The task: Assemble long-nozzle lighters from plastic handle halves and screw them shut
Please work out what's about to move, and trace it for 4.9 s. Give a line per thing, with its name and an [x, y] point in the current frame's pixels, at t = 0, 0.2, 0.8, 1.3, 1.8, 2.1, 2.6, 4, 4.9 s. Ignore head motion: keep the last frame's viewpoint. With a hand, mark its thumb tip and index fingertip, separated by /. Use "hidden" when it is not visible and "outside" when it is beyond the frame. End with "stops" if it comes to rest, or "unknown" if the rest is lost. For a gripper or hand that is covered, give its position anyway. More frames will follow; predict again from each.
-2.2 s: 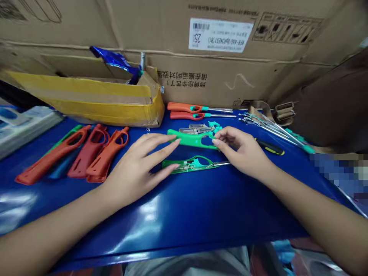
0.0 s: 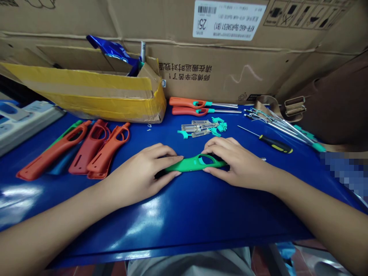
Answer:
green handle cover half: [190, 163] [189, 164] [190, 163] [189, 163] [188, 157] [187, 165] [187, 177] [189, 154] [186, 155]
green lighter body with nozzle: [191, 168] [191, 168] [190, 166] [190, 165] [191, 159] [191, 167] [189, 178] [191, 156] [190, 156]
left hand: [179, 172]/[187, 161] [179, 173]/[186, 162] [181, 175]/[185, 162] [178, 171]/[185, 162] [179, 162]/[179, 165] [185, 154]/[188, 165] [188, 189]/[196, 178] [176, 161]/[185, 150] [183, 159]/[183, 150]
right hand: [206, 170]/[202, 159] [205, 169]/[204, 159] [204, 169]/[200, 163] [203, 170]/[201, 162] [210, 159]/[207, 156] [204, 177]/[195, 156] [200, 183]/[193, 172] [212, 157]/[212, 155] [213, 156]/[210, 157]

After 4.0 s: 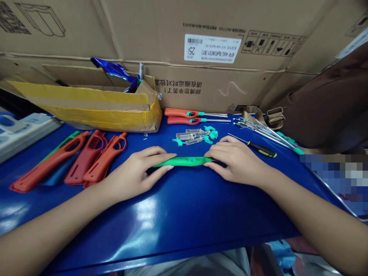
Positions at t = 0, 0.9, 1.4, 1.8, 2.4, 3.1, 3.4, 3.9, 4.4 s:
green handle cover half: [183, 161] [180, 161] [170, 147] [174, 155] [174, 162] [173, 171] [173, 166] [174, 168] [178, 178]
green lighter body with nozzle: [185, 163] [183, 162] [176, 148] [179, 155] [178, 163] [177, 171] [177, 167] [178, 168] [182, 178]
teal nozzle collar: hidden hidden [218, 145] [207, 155] [205, 161] [205, 170] [204, 166] [207, 162] [209, 168]
left hand: [171, 168]/[180, 157] [177, 166]/[178, 157] [163, 147]/[160, 141] [167, 153]/[169, 153] [175, 162]/[167, 179] [176, 175]/[172, 183] [176, 166]/[167, 186] [173, 176]/[180, 169] [170, 189]/[182, 175]
right hand: [205, 163]/[204, 161] [205, 162]/[203, 163] [215, 148]/[215, 138] [208, 157]/[206, 155] [205, 165]/[200, 163] [204, 172]/[204, 176] [206, 168]/[202, 167] [212, 162]/[204, 159] [214, 168]/[205, 168]

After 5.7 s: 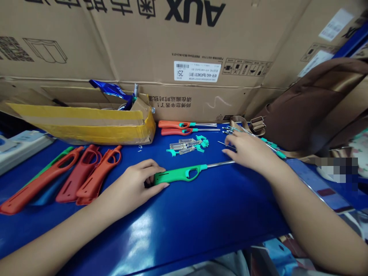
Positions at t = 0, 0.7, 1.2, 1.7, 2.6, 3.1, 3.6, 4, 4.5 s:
green handle cover half: [177, 175] [180, 173] [177, 177] [179, 180] [183, 178] stops
green lighter body with nozzle: [181, 175] [185, 174] [180, 178] [182, 181] [186, 178] stops
black and yellow screwdriver: [230, 147] [233, 131] [173, 150] [164, 154] [177, 139] [204, 149] [201, 155] [205, 153] [209, 158]
small silver screw: hidden hidden [137, 150] [137, 150] [140, 139] [173, 165] [168, 177] [169, 179] [169, 184]
left hand: [168, 182]/[168, 174] [167, 183]/[170, 174] [167, 185]/[173, 175] [167, 191]/[174, 178] [169, 190]/[174, 178] [171, 180]/[171, 167] [170, 180]/[173, 178] [169, 183]/[173, 184] [170, 187]/[174, 187]
right hand: [224, 150]/[226, 146] [231, 137]/[233, 136] [174, 155]/[174, 152] [166, 158]/[167, 156] [178, 141]/[180, 141] [206, 132]/[211, 146] [201, 138]/[204, 151] [206, 138]/[207, 149] [207, 143]/[208, 154]

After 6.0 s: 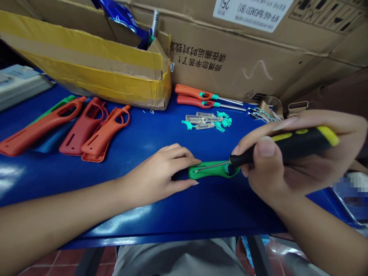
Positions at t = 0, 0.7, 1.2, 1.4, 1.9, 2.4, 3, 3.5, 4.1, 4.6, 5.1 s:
black and yellow screwdriver: hidden [254, 156] [255, 154] [254, 156] [254, 156] [252, 157] [238, 148] [223, 149] [231, 142] [234, 151] [229, 139]

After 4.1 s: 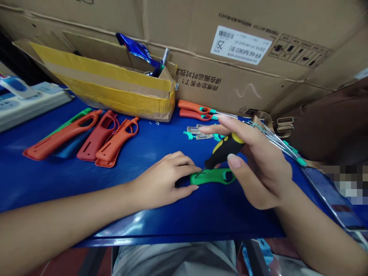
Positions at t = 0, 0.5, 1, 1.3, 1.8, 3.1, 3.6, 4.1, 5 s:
black and yellow screwdriver: [221, 152] [224, 158] [220, 150] [221, 157] [220, 158] [220, 156] [225, 158] [218, 148] [226, 160]
right hand: [226, 161]/[214, 123] [217, 167]/[214, 138] [218, 161]/[213, 120] [214, 169]/[211, 135] [224, 167]/[205, 143] [234, 162]/[206, 135] [218, 166]/[219, 144] [230, 153]/[212, 129] [219, 172]/[215, 148]

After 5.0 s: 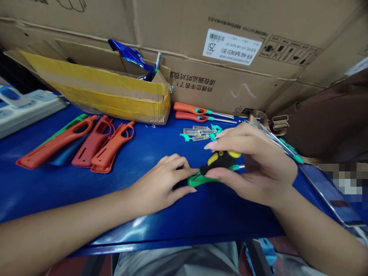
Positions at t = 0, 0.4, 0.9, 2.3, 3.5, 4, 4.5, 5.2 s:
black and yellow screwdriver: [217, 162] [215, 169] [212, 155] [219, 163] [213, 160] [214, 171] [214, 164] [279, 113]
right hand: [212, 174]/[206, 150] [208, 181]/[205, 157] [218, 166]/[201, 139] [212, 166]/[208, 146] [219, 167]/[202, 145] [223, 177]/[196, 161] [219, 171]/[204, 156] [272, 113]/[279, 107]

